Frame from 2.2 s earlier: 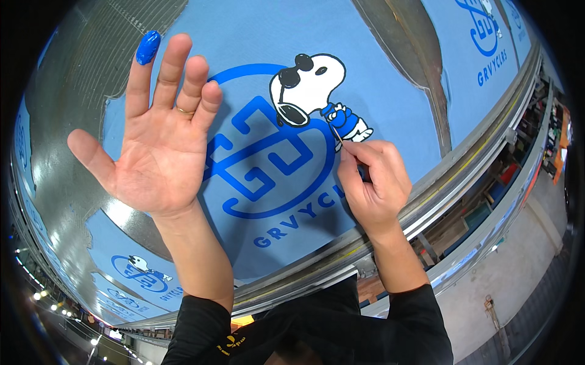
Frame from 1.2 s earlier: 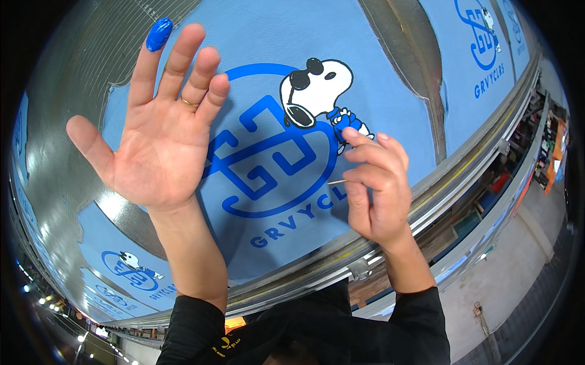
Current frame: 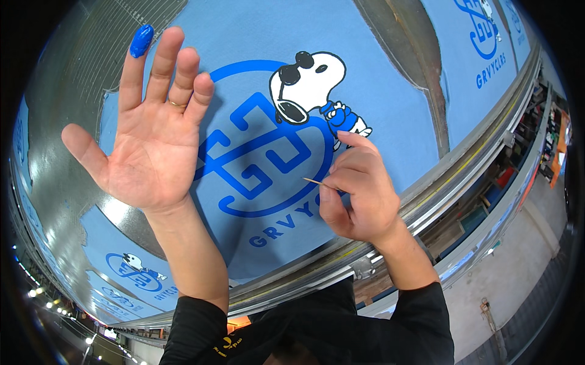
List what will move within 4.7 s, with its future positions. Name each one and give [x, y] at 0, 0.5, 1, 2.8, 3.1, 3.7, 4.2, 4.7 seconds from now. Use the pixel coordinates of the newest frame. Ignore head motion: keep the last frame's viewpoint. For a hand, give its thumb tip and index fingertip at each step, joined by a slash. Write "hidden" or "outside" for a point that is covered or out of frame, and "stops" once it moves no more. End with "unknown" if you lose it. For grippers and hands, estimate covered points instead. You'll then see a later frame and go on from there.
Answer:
thin wooden toothpick: [317, 182] [311, 173] [363, 137] stops
right hand: [324, 181]/[329, 178] [322, 173]/[325, 172] [364, 143]/[368, 137] stops

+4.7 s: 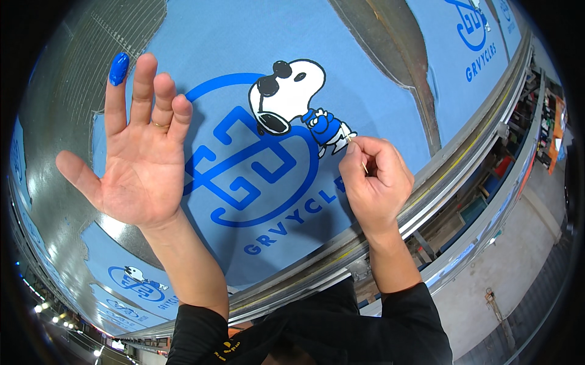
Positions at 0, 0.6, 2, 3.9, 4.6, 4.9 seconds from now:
thin wooden toothpick: [351, 141] [350, 141] [328, 138] [339, 131] stops
right hand: [351, 145]/[354, 144] [348, 145]/[354, 143] [329, 151]/[339, 144] [341, 144]/[347, 136] stops

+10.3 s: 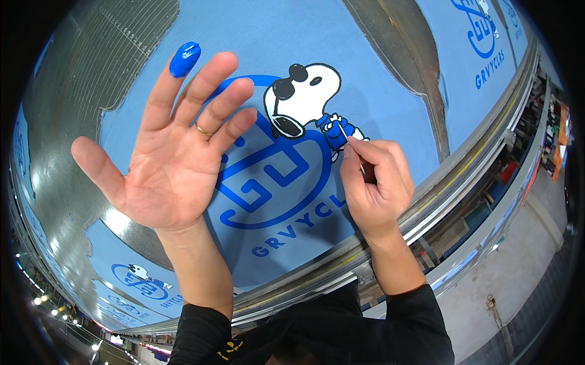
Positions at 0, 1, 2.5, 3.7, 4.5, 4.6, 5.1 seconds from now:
thin wooden toothpick: [346, 137] [348, 138] [346, 134] [352, 137] [339, 154] [338, 155] [347, 135]
right hand: [347, 150]/[353, 141] [350, 151]/[358, 142] [348, 146]/[354, 138] [352, 148]/[360, 143] [341, 159]/[350, 156] [342, 161]/[352, 157] [349, 148]/[356, 140]

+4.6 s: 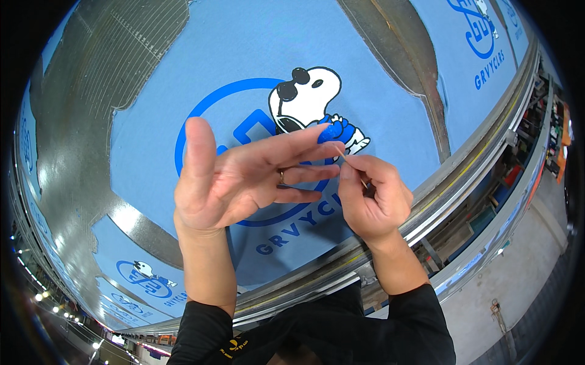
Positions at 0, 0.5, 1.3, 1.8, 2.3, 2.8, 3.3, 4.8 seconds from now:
thin wooden toothpick: [342, 155] [350, 136] [348, 135] [357, 140] [389, 163] [294, 246] [236, 286] [197, 291]
right hand: [345, 161]/[354, 157] [352, 149]/[358, 140] [351, 148]/[357, 139] [358, 149]/[364, 142] [390, 174]/[390, 161] [303, 250]/[300, 244] [242, 290]/[240, 288] [200, 295]/[199, 292]

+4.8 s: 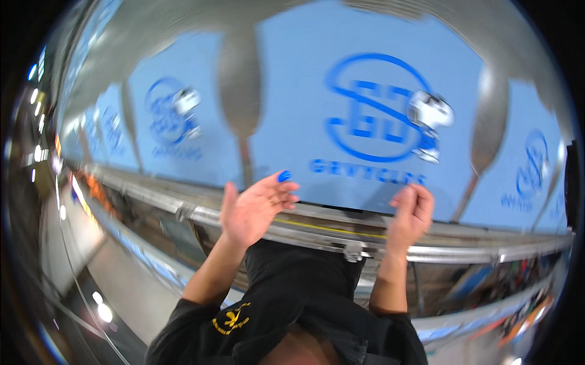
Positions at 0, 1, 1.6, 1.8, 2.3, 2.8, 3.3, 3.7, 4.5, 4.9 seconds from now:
thin wooden toothpick: [409, 182] [231, 173] [181, 124] [165, 107] [95, 132] [106, 109] [122, 100] [105, 124] [89, 151] [86, 149]
left hand: [219, 182]/[282, 174] [137, 240]/[147, 227] [126, 224]/[136, 214] [131, 230]/[141, 223] [137, 241]/[145, 232] [128, 235]/[136, 229] [117, 219]/[123, 213] [115, 221]/[121, 214] [100, 206]/[106, 202] [89, 195]/[94, 192]
right hand: [406, 190]/[408, 185] [229, 179]/[234, 173] [246, 177]/[262, 174] [166, 123]/[175, 117] [95, 136]/[97, 133] [106, 112]/[109, 110] [117, 95]/[120, 95] [81, 138]/[83, 136] [89, 153]/[90, 152] [86, 151]/[88, 150]

